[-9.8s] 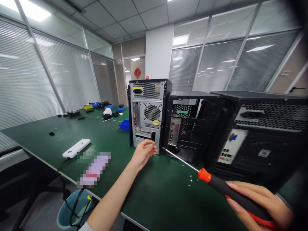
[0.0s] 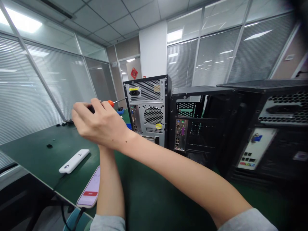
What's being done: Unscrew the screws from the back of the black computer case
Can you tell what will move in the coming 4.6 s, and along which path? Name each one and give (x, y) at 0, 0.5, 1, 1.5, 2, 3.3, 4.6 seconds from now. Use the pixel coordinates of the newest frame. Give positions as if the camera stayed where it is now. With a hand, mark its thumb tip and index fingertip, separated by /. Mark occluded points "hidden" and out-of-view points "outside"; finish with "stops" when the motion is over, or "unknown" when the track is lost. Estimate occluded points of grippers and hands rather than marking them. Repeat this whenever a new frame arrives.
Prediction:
orange and black screwdriver: (102, 105) (99, 107) (99, 108) (96, 110) (96, 112) (97, 112) (99, 102)
right hand: (82, 120)/(83, 114) (82, 123)/(74, 117) (80, 118)/(77, 118) (102, 150)/(97, 142) (162, 104)/(156, 96) (133, 135)/(128, 128) (134, 134)/(128, 128)

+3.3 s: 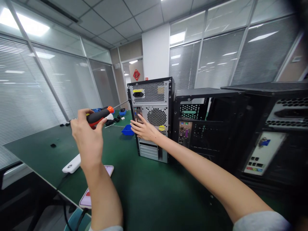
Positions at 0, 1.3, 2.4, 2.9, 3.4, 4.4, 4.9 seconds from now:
orange and black screwdriver: (103, 114) (105, 104) (107, 109) (109, 111) stops
left hand: (104, 119)/(95, 110) (107, 109)/(100, 102) (101, 101)/(106, 116) unknown
right hand: (137, 137)/(131, 129) (137, 136)/(132, 130) (111, 112)/(107, 113) (113, 109)/(115, 112) (117, 103)/(116, 107) (111, 117)/(107, 115) (109, 112)/(105, 114)

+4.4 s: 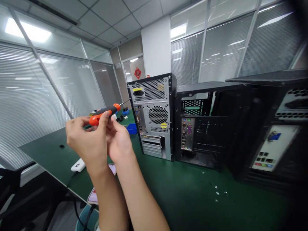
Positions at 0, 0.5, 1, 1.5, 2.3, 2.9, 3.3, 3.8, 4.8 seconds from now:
left hand: (105, 114)/(98, 123) (103, 114)/(95, 128) (99, 125)/(99, 111) (99, 120)/(91, 111) (95, 114)/(92, 123) (96, 112)/(94, 123) (98, 119)/(89, 110) (96, 122)/(93, 106) (100, 116)/(89, 113)
right hand: (110, 117)/(106, 116) (107, 113)/(104, 114) (111, 110)/(110, 113) (109, 112)/(107, 115) (102, 115)/(99, 112) (100, 117)/(99, 110) (106, 112)/(99, 115) (109, 111)/(105, 113) (105, 113)/(105, 114)

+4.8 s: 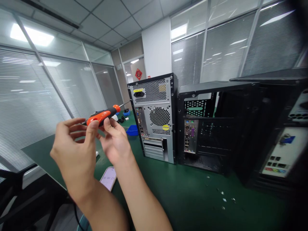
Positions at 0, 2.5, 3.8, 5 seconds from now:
right hand: (103, 117)/(103, 117) (106, 117)/(106, 117) (103, 118)/(102, 111) (108, 120)/(108, 118)

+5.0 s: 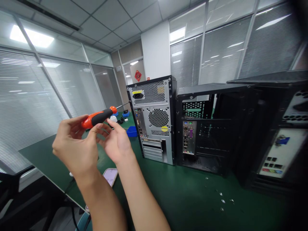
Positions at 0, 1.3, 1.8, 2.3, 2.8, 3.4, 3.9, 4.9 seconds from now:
orange and black screwdriver: (105, 114) (108, 116) (108, 115) (110, 113) (108, 114) (106, 115) (107, 114) (111, 115)
right hand: (107, 121)/(107, 119) (104, 118)/(105, 121) (105, 119)/(104, 118) (106, 119)/(105, 117) (103, 117)/(99, 114) (105, 124)/(105, 117) (110, 117)/(107, 118) (110, 114)/(108, 119)

